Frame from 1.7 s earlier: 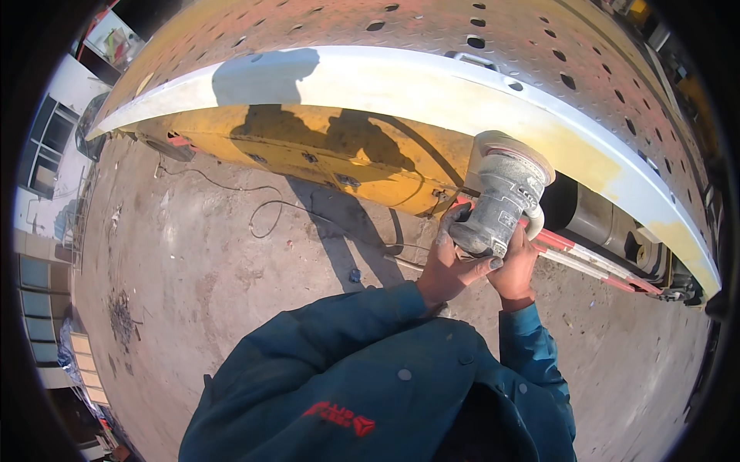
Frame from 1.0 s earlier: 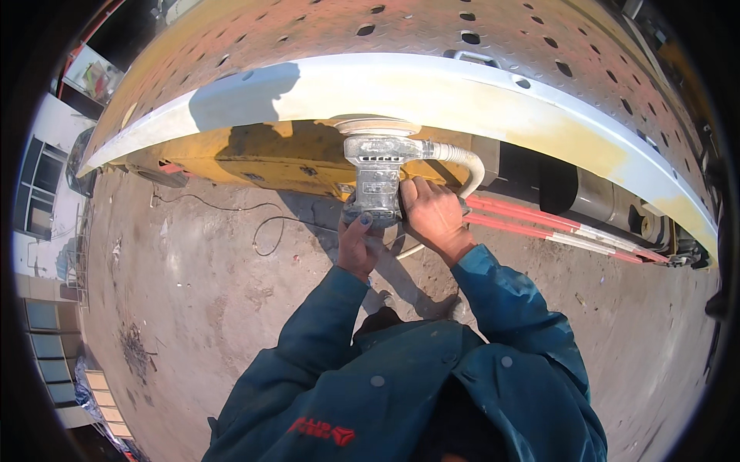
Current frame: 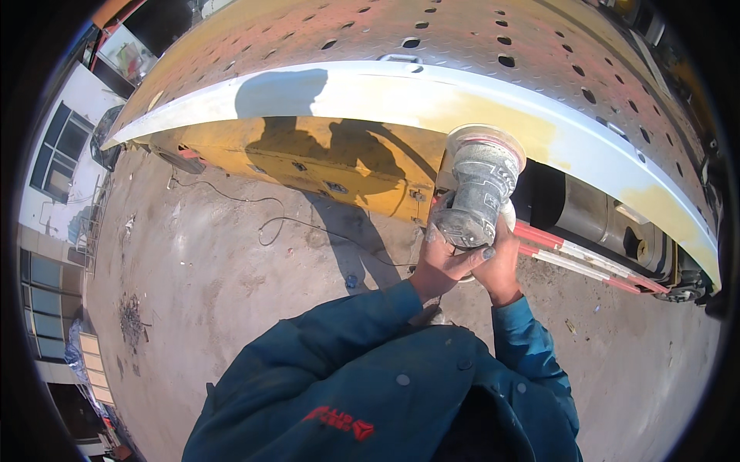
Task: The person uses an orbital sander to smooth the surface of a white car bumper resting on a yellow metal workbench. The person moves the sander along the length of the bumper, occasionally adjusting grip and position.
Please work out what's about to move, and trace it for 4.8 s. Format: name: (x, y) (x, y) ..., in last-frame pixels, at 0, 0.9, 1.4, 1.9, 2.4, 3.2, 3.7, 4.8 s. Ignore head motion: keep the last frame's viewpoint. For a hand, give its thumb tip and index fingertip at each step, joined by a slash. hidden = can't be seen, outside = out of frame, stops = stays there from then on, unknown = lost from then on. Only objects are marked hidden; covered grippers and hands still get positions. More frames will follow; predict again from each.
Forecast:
grey orbital sander: (480, 187) (435, 177) (423, 182) (413, 175) (442, 168) (457, 159) (455, 164) (487, 166)
left hand: (484, 252)/(456, 196) (443, 234)/(410, 182) (436, 235)/(406, 186) (424, 231)/(392, 180) (453, 235)/(414, 175) (470, 229)/(429, 165) (472, 234)/(431, 167) (507, 242)/(461, 168)
right hand: (468, 236)/(483, 207) (418, 228)/(435, 196) (411, 231)/(427, 199) (400, 227)/(417, 193) (423, 223)/(438, 191) (428, 221)/(446, 187) (430, 223)/(450, 189) (455, 231)/(472, 197)

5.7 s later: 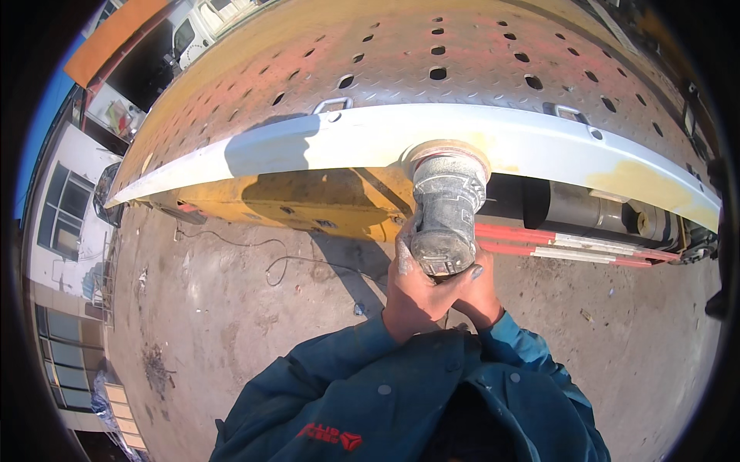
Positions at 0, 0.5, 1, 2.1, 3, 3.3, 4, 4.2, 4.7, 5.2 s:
grey orbital sander: (446, 207) (466, 197) (484, 200) (431, 197) (424, 198) (422, 192) (380, 202) (402, 200) (511, 219) (485, 215)
left hand: (474, 272)/(422, 209) (492, 269)/(438, 206) (511, 273)/(453, 208) (452, 262)/(403, 204) (446, 265)/(396, 204) (444, 262)/(398, 202) (393, 257)/(356, 214) (419, 264)/(378, 214) (525, 285)/(489, 226) (507, 279)/(466, 225)
right hand: (430, 262)/(445, 227) (440, 265)/(455, 228) (458, 268)/(467, 240) (411, 260)/(426, 225) (406, 258)/(420, 224) (404, 257)/(419, 221) (380, 255)/(398, 229) (397, 255)/(418, 227) (488, 271)/(500, 240) (473, 266)/(479, 234)

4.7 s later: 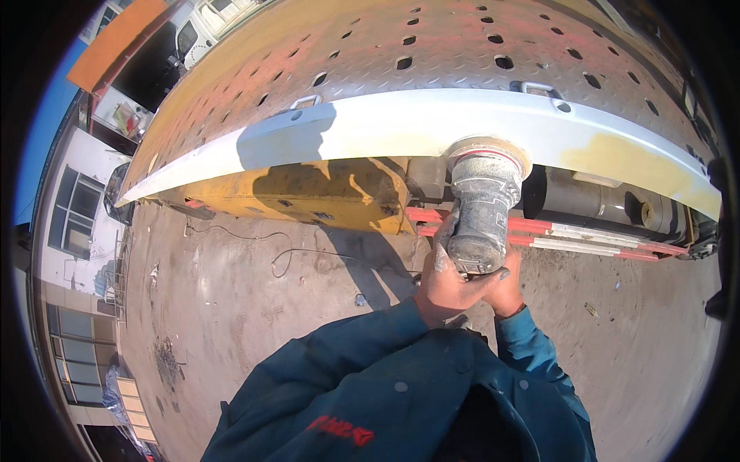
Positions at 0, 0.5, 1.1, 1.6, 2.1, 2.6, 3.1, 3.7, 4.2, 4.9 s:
grey orbital sander: (483, 206) (455, 202) (415, 204) (432, 211) (460, 207) (442, 213) (422, 206) (410, 196) (397, 198) (412, 197)
left hand: (497, 274)/(456, 212) (476, 267)/(431, 212) (437, 262)/(395, 214) (449, 268)/(416, 217) (481, 277)/(431, 211) (464, 274)/(416, 216) (443, 265)/(396, 212) (431, 261)/(380, 206) (417, 257)/(372, 206) (425, 262)/(381, 207)
right hand: (461, 259)/(475, 228) (446, 254)/(454, 222) (412, 251)/(423, 219) (426, 260)/(438, 225) (437, 269)/(446, 246) (429, 271)/(436, 246) (415, 257)/(424, 229) (403, 252)/(416, 219) (396, 250)/(407, 219) (397, 255)/(412, 224)

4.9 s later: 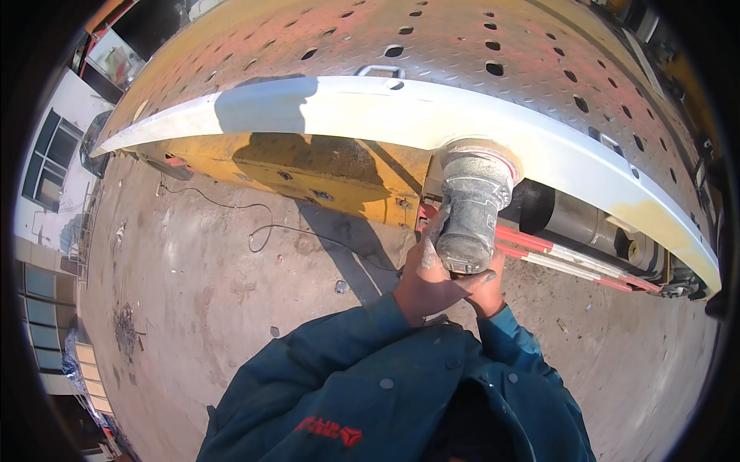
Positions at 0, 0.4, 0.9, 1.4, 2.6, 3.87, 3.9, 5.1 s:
grey orbital sander: (473, 206) (391, 189) (457, 209) (553, 234) (492, 213) (432, 188) (430, 191) (460, 193)
left hand: (483, 276)/(444, 210) (403, 250)/(360, 199) (467, 273)/(430, 216) (554, 304)/(532, 239) (505, 280)/(464, 210) (449, 254)/(405, 194) (446, 254)/(404, 196) (472, 269)/(427, 197)
right hand: (441, 260)/(458, 230) (388, 242)/(405, 216) (447, 258)/(465, 236) (521, 279)/(538, 250) (467, 260)/(485, 226) (418, 246)/(437, 206) (416, 248)/(435, 207) (439, 248)/(458, 215)

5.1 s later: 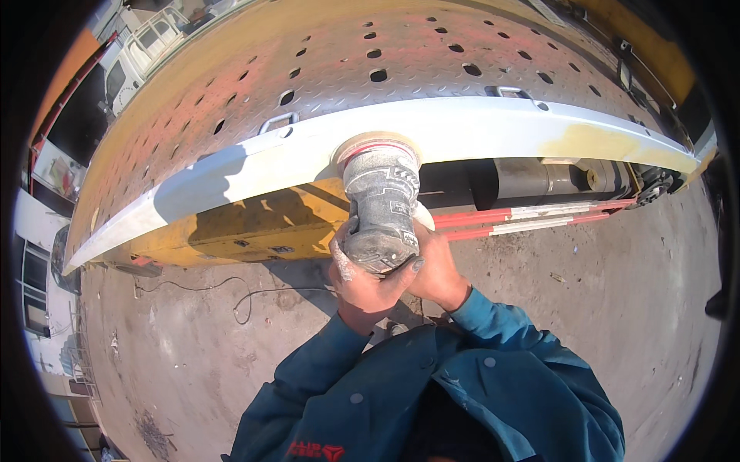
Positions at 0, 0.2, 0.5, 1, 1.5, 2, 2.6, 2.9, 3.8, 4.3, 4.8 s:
grey orbital sander: (380, 202) (423, 195) (500, 187) (516, 184) (423, 192) (516, 191) (454, 194) (450, 197) (541, 197) (559, 199) (541, 197)
left hand: (417, 265)/(351, 219) (460, 262)/(396, 210) (535, 251)/(496, 192) (556, 245)/(515, 190) (468, 250)/(393, 218) (546, 252)/(527, 191) (500, 258)/(447, 199) (496, 258)/(444, 202) (576, 253)/(565, 197) (594, 249)/(583, 199) (573, 252)/(553, 200)
right hand: (382, 259)/(389, 222) (417, 253)/(425, 215) (487, 249)/(489, 218) (503, 248)/(502, 214) (436, 255)/(435, 211) (494, 249)/(503, 214) (449, 253)/(453, 207) (446, 257)/(449, 214) (526, 251)/(526, 222) (549, 246)/(545, 229) (533, 248)/(532, 222)

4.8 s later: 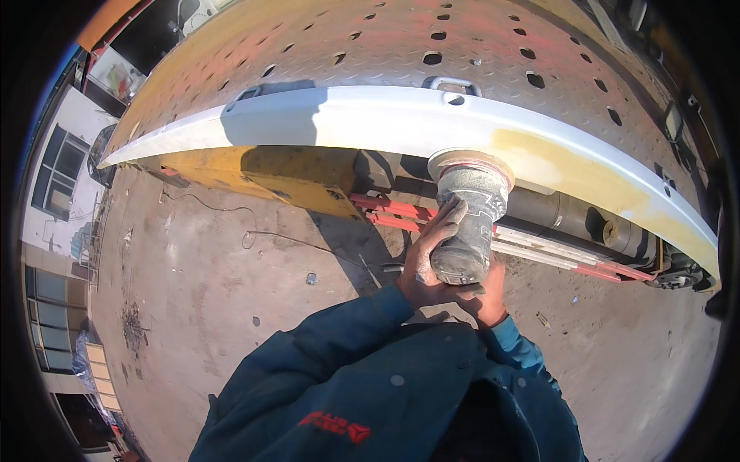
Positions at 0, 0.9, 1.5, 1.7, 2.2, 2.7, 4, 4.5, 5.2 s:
grey orbital sander: (468, 216) (480, 224) (451, 207) (439, 211) (413, 197) (357, 193) (610, 256) (520, 232) (583, 255)
left hand: (480, 296)/(455, 221) (490, 300)/(472, 229) (457, 294)/(429, 217) (448, 292)/(419, 216) (418, 282)/(383, 207) (348, 262)/(318, 205) (610, 322)/(623, 267) (526, 301)/(514, 259) (592, 324)/(601, 267)
right hand: (447, 270)/(462, 242) (453, 281)/(465, 256) (431, 264)/(447, 235) (425, 262)/(441, 236) (395, 256)/(417, 217) (370, 252)/(382, 222) (573, 296)/(584, 271) (508, 284)/(521, 248) (550, 300)/(555, 278)

